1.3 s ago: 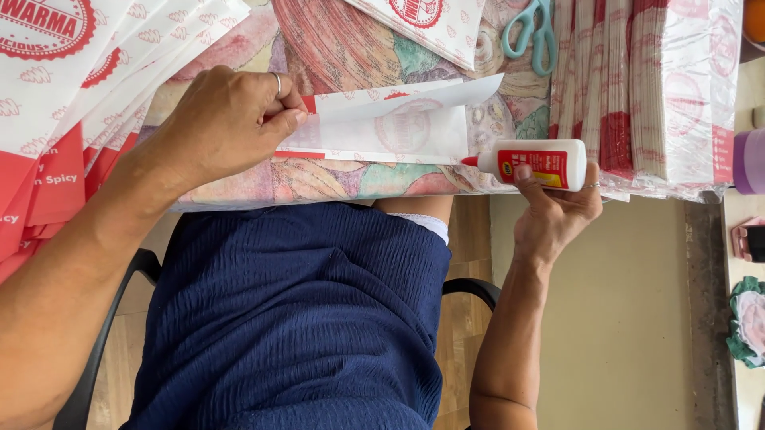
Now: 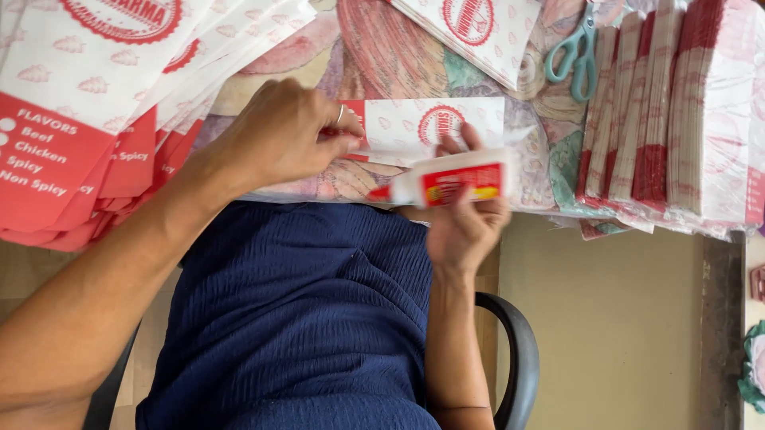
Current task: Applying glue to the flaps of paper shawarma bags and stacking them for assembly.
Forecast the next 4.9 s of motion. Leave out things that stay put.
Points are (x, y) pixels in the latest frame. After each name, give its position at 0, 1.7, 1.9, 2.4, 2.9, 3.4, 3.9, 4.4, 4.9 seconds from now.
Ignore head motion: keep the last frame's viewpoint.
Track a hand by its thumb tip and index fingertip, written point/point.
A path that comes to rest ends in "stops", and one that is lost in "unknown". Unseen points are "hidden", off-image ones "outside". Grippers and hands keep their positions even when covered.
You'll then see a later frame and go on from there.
white glue bottle with red nozzle: (452, 182) (553, 176) (553, 176) (554, 184) (517, 174) (566, 179) (451, 171) (450, 178) (511, 214)
red and white paper shawarma bag: (400, 131) (462, 13) stops
red and white paper shawarma bag: (90, 66) (406, 93) (397, 137) (396, 136) (403, 133) (401, 129) (404, 126) (395, 139) (399, 136)
left hand: (357, 148)/(361, 138) (28, 146)/(10, 83) (208, 113)/(234, 104) (361, 170)/(351, 162) (354, 130)/(339, 137) (345, 123)/(339, 120) (347, 117)/(338, 122) (356, 156)/(362, 146) (350, 187)/(362, 171)
right hand: (459, 182)/(469, 143) (476, 137)/(461, 125) (472, 170)/(466, 153) (541, 180)/(567, 171) (519, 181)/(549, 172) (562, 180)/(571, 193) (448, 178)/(477, 169) (459, 184)/(455, 153) (522, 213)/(530, 180)

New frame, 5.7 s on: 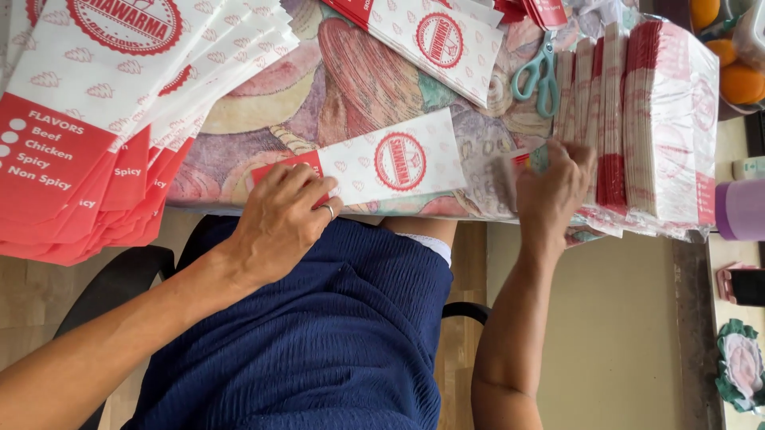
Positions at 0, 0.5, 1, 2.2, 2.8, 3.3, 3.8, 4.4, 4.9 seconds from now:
white glue bottle with red nozzle: (519, 177) (527, 188) (521, 174) (524, 181) (587, 195) (534, 185) (421, 173) (465, 192) (482, 215)
red and white paper shawarma bag: (362, 167) (402, 36) (423, 46) stops
red and white paper shawarma bag: (90, 69) (133, 70) (386, 140) (389, 144) (398, 141) (386, 144) (383, 142) (380, 146) (380, 148)
left hand: (335, 206)/(334, 202) (67, 82)/(17, 33) (309, 157)/(323, 147) (332, 136)/(330, 135) (337, 136)/(334, 134) (334, 135)/(331, 136) (338, 131)/(334, 133) (345, 165)/(342, 147) (354, 222)/(362, 161)
right hand: (523, 158)/(537, 142) (447, 95)/(440, 79) (517, 176)/(532, 149) (522, 182)/(552, 188) (585, 195)/(646, 212) (540, 184)/(560, 189) (415, 180)/(448, 170) (484, 196)/(479, 162) (493, 209)/(494, 181)

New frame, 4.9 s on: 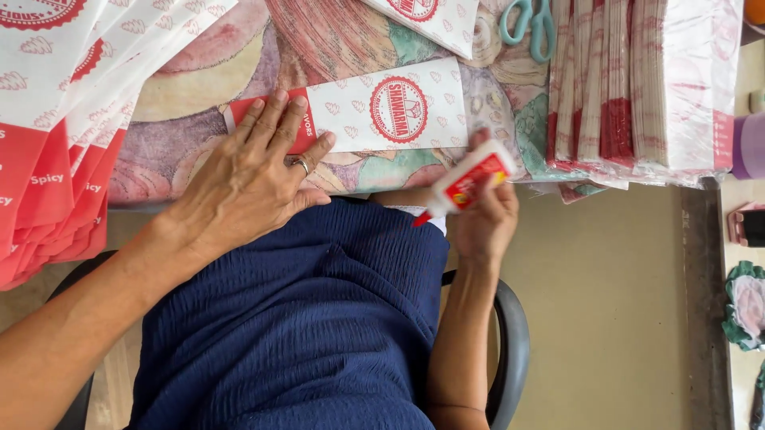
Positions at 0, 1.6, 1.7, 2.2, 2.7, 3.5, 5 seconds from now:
white glue bottle with red nozzle: (470, 182) (529, 146) (529, 146) (530, 140) (532, 148) stops
red and white paper shawarma bag: (24, 66) (354, 108) (353, 116) (351, 115) (351, 118) (352, 120) (359, 120)
left hand: (328, 203)/(329, 133) outside (152, 128)/(150, 117) (320, 147)/(309, 153) (301, 151)/(298, 156) (307, 170)/(302, 153) (237, 147)/(245, 142)
right hand: (482, 174)/(482, 141) (430, 137)/(411, 125) (427, 154)/(417, 130) (513, 153)/(552, 116) (435, 155)/(433, 151) (383, 144)/(386, 126) (394, 152)/(400, 72)

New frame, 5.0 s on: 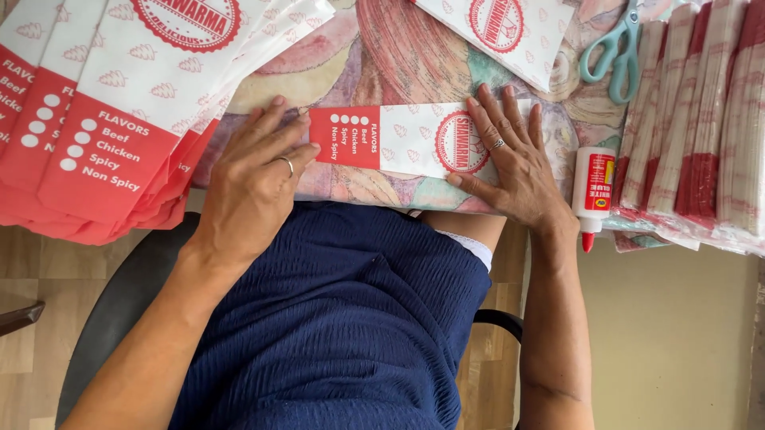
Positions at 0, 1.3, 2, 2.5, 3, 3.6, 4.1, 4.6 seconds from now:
white glue bottle with red nozzle: (594, 191) (594, 191) (592, 187) (583, 204) (572, 191) (557, 191) (432, 167) (583, 133)
red and white paper shawarma bag: (418, 139) (420, 143) (421, 138) (421, 140) (430, 139) (429, 136) (426, 123) (428, 121)
left hand: (308, 152)/(315, 148) (362, 170)/(376, 127) (369, 162)/(380, 148) (370, 163)/(351, 164) (368, 121)/(365, 114) (366, 114)/(362, 113) (369, 101)/(363, 114) (371, 122)/(356, 131)
right hand: (452, 175)/(471, 100) (452, 201)/(498, 124) (590, 193)/(614, 183) (569, 206)/(592, 196) (552, 198)/(605, 195) (537, 194)/(577, 188) (413, 176)/(454, 170) (606, 119)/(598, 123)

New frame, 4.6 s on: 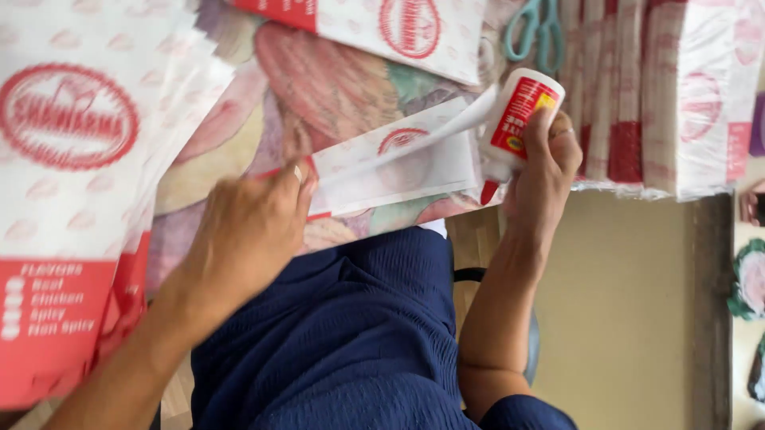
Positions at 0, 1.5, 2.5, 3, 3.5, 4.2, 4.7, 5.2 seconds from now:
red and white paper shawarma bag: (365, 170) (363, 179) (356, 193) (359, 186) (371, 188) (367, 186) stops
left hand: (310, 188)/(297, 198) (336, 239)/(335, 212) (322, 234)/(319, 232) (327, 222)/(326, 222) (376, 211)/(384, 165) (366, 214)/(380, 172) (343, 217)/(346, 177) (353, 258)/(352, 187)
right hand: (535, 117)/(529, 116) (420, 182)/(427, 187) (433, 234)/(427, 237) (430, 224)/(446, 238) (389, 243)/(400, 195) (451, 223)/(444, 200) (409, 197)/(410, 177) (422, 195)/(462, 124)

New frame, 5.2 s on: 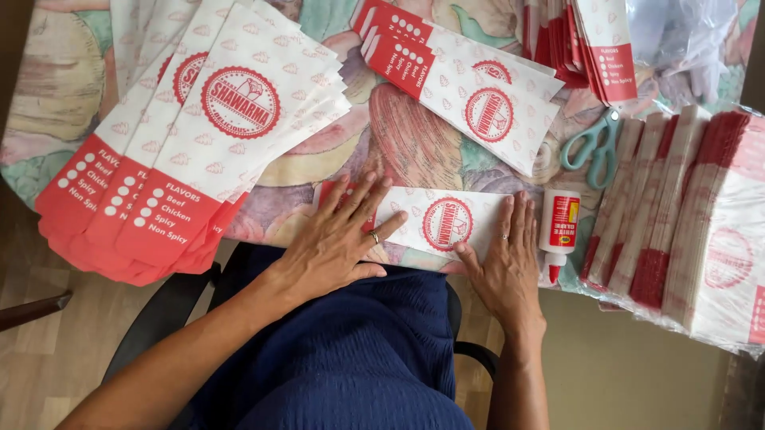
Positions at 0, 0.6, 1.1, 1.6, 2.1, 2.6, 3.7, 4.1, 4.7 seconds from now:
white glue bottle with red nozzle: (558, 229) (558, 229) (558, 229) (558, 229) (553, 234) (544, 250) (564, 259) (515, 246) (383, 217)
red and white paper shawarma bag: (412, 219) (453, 110) (451, 91) stops
red and white paper shawarma bag: (213, 141) (214, 120) (415, 202) (415, 199) (412, 197) (410, 194) (418, 195) (416, 192) (426, 185)
left hand: (382, 272)/(405, 213) (169, 136)/(128, 85) (372, 227)/(375, 226) (363, 222)/(365, 220) (363, 220)/(364, 218) (365, 214)/(364, 214) (369, 182)/(355, 183) (361, 176)/(347, 178) (361, 170)/(350, 180)
right hand: (457, 242)/(509, 198) (480, 154)/(475, 146) (472, 241)/(471, 233) (494, 234)/(492, 226) (534, 235)/(568, 226) (558, 257)/(561, 239) (560, 261)/(589, 265) (512, 250)/(542, 250) (378, 227)/(408, 212)

